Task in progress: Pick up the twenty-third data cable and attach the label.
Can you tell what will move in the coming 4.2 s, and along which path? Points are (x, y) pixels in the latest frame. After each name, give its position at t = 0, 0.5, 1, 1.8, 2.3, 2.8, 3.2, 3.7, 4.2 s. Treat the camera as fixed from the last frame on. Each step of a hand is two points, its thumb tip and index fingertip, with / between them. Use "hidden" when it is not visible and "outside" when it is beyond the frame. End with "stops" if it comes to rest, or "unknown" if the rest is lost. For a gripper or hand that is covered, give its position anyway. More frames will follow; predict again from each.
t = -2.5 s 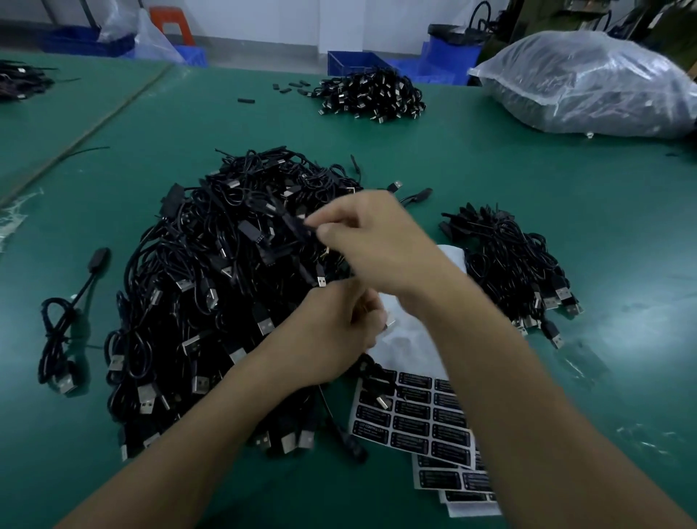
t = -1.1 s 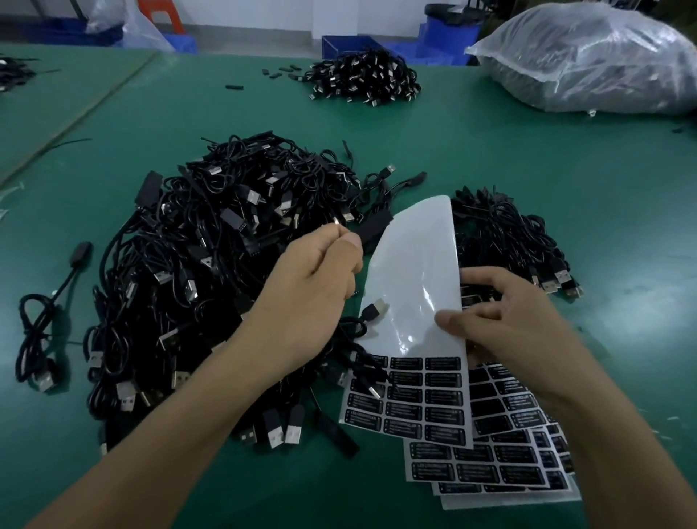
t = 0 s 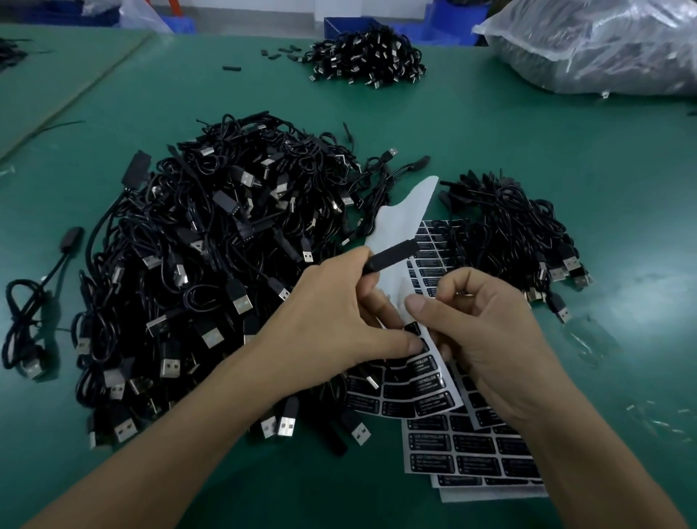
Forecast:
left hand: (424, 346)/(374, 297) (407, 338)/(360, 295) (422, 338)/(370, 301) (406, 331)/(368, 302) (412, 339)/(362, 302) (387, 334)/(353, 299) (411, 340)/(355, 303) (395, 341)/(349, 301) (395, 344)/(351, 302)
right hand: (410, 302)/(441, 305) (409, 318)/(437, 312) (401, 312)/(442, 312) (398, 310)/(440, 320) (400, 323)/(446, 324) (400, 320)/(456, 321) (397, 316)/(457, 323) (407, 336)/(450, 327) (415, 338)/(451, 314)

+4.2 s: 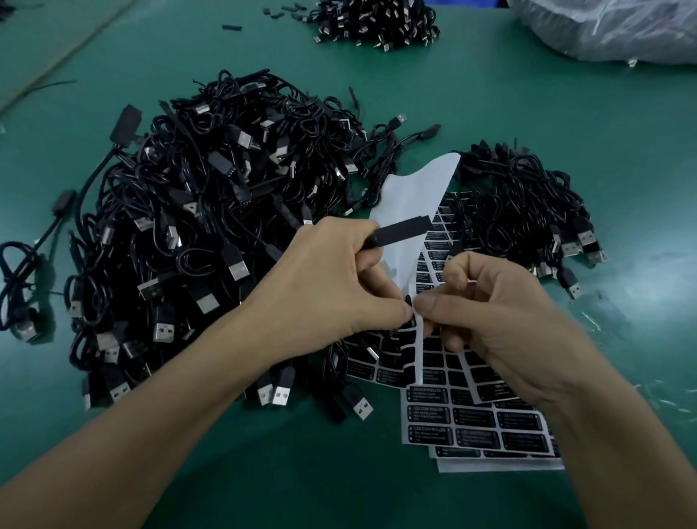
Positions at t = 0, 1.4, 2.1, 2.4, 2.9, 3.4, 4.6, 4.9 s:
black USB cable with controller: (388, 235) (363, 222) (348, 209) (346, 206) (361, 205) (362, 210) (408, 257) (406, 259)
white backing sheet with black labels: (403, 279) (414, 284) (412, 291) stops
small black label: (408, 302) hidden (392, 272) (405, 259) (411, 250) (410, 259) (431, 235) (422, 240)
left hand: (397, 315)/(351, 270) (376, 289)/(343, 257) (382, 274)/(336, 243) (383, 255)/(338, 238) (403, 275)/(348, 246) (399, 285)/(346, 250) (399, 265)/(411, 268) (406, 276)/(405, 275)
right hand: (418, 309)/(456, 285) (439, 288)/(460, 273) (401, 280)/(404, 275) (407, 269)/(402, 279) (417, 254)/(411, 266) (415, 258)/(416, 274) (433, 242)/(426, 252) (423, 246)/(414, 253)

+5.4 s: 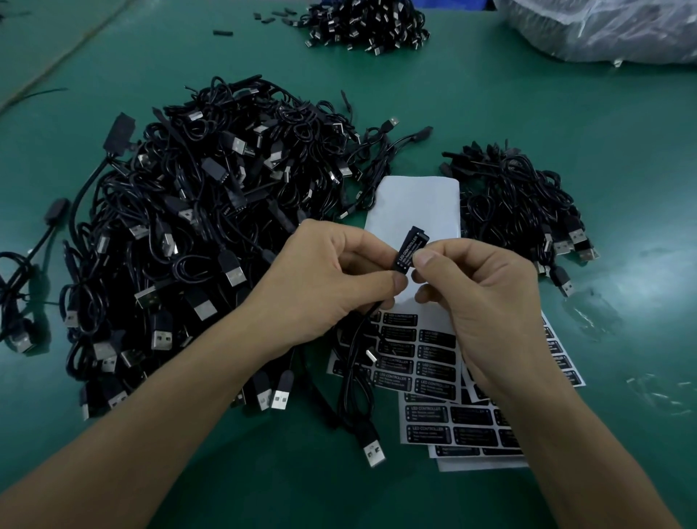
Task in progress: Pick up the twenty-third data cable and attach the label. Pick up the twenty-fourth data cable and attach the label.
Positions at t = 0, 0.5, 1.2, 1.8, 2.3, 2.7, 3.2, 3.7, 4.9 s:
left hand: (402, 284)/(402, 273) (402, 284)/(399, 274) (400, 286)/(400, 277) (406, 288)/(403, 279) (405, 289)/(402, 281) (404, 278)/(402, 281) (401, 281)/(399, 288) (400, 283)/(405, 284) (286, 155)/(332, 199)
right hand: (415, 252)/(406, 262) (414, 253)/(408, 268) (413, 254)/(410, 271) (414, 258)/(412, 274) (412, 259)/(413, 274) (417, 258)/(415, 272) (413, 262)/(411, 272) (391, 255)/(400, 261) (395, 288)/(411, 262)

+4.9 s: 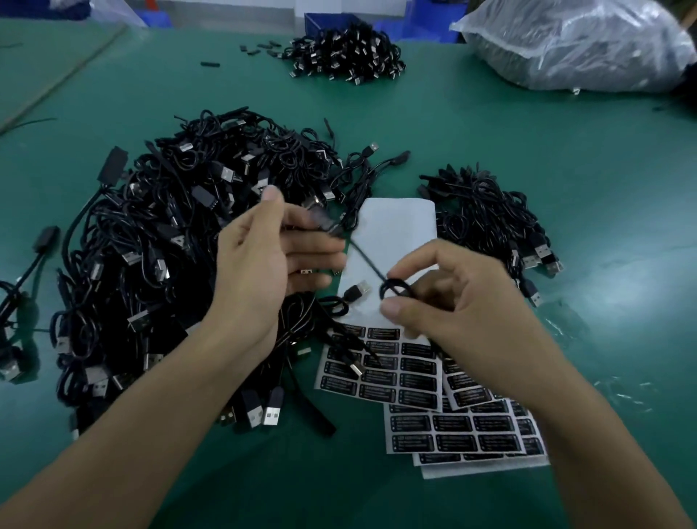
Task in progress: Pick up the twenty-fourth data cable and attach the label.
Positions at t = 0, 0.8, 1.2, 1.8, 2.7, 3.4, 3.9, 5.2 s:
black USB cable with controller: (387, 282) (455, 187) hidden hidden hidden hidden hidden hidden
black USB cable with controller: hidden hidden hidden (205, 203) (334, 225) (387, 285) (377, 281) (362, 267)
left hand: (273, 185)/(316, 223) (363, 270)/(358, 283) unknown
right hand: (376, 304)/(389, 280) (428, 186)/(441, 176) (256, 218)/(254, 214) (212, 204)/(250, 234) (419, 252)/(410, 251) (409, 289)/(402, 264) (406, 311)/(408, 241) (399, 317)/(382, 292)

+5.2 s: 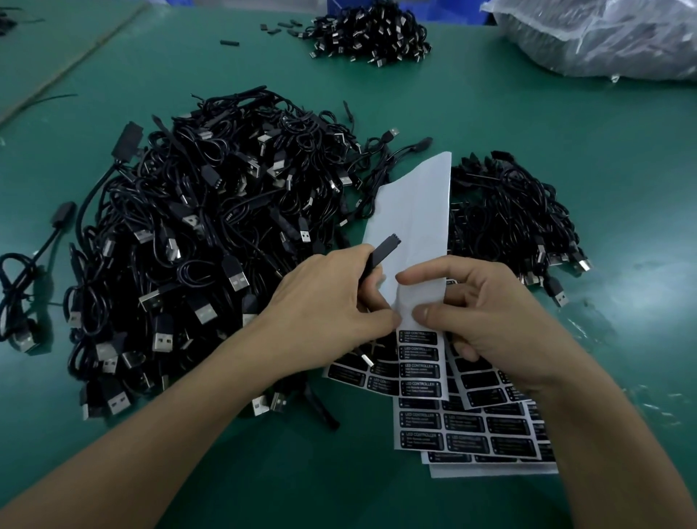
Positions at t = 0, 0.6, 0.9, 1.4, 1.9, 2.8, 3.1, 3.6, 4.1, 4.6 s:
black USB cable with controller: (377, 256) (377, 254) (375, 252) (338, 226) (331, 223) (395, 249) (393, 258) stops
small black label: hidden hidden hidden (397, 291) (389, 277) (415, 239) (414, 243) (410, 247) (407, 248) (401, 245)
left hand: (394, 313)/(363, 295) (409, 321)/(378, 294) (390, 311)/(369, 290) (375, 278)/(342, 260) (380, 269)/(336, 252) (393, 257)/(407, 267) (404, 274)/(387, 263) (395, 271)/(385, 256) (398, 271)/(400, 255) (404, 270)/(395, 254)
right hand: (414, 310)/(397, 283) (414, 312)/(400, 286) (422, 312)/(404, 284) (415, 280)/(432, 280) (391, 291)/(396, 286) (420, 256)/(412, 255) (419, 255)/(408, 254) (414, 256)/(404, 257) (402, 256)/(401, 256) (405, 252)/(396, 261)

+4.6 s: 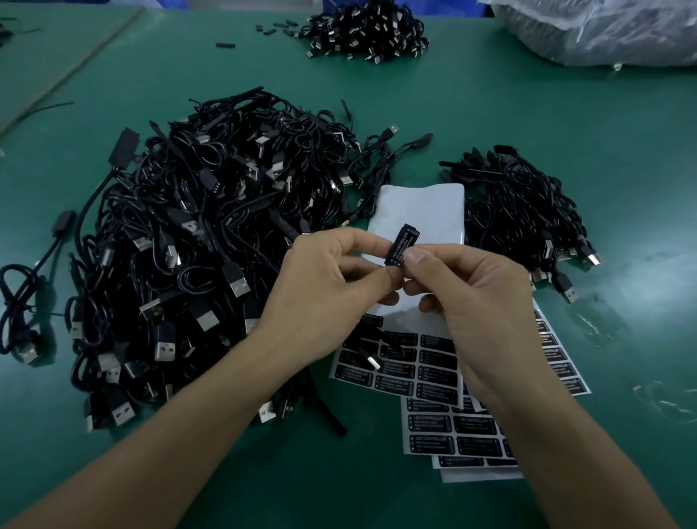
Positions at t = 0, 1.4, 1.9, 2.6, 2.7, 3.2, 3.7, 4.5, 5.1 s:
black USB cable with controller: (395, 256) (397, 261) (399, 263) (398, 264) (398, 264) (403, 256) (398, 252) (400, 263) (341, 284)
small black label: (404, 244) (403, 249) (404, 251) (405, 251) (405, 252) (407, 245) (403, 244) (402, 260) hidden
left hand: (408, 269)/(398, 254) (410, 275)/(399, 258) (407, 277)/(399, 260) (406, 277)/(398, 259) (407, 277)/(400, 258) (402, 267)/(400, 263) (385, 269)/(396, 267) (411, 273)/(406, 280) (351, 200)/(370, 227)
right hand: (408, 251)/(400, 261) (406, 251)/(402, 266) (405, 253)/(402, 269) (408, 256)/(401, 269) (408, 255)/(401, 264) (409, 254)/(403, 266) (394, 244)/(427, 270) (414, 239)/(407, 280) (312, 347)/(320, 324)

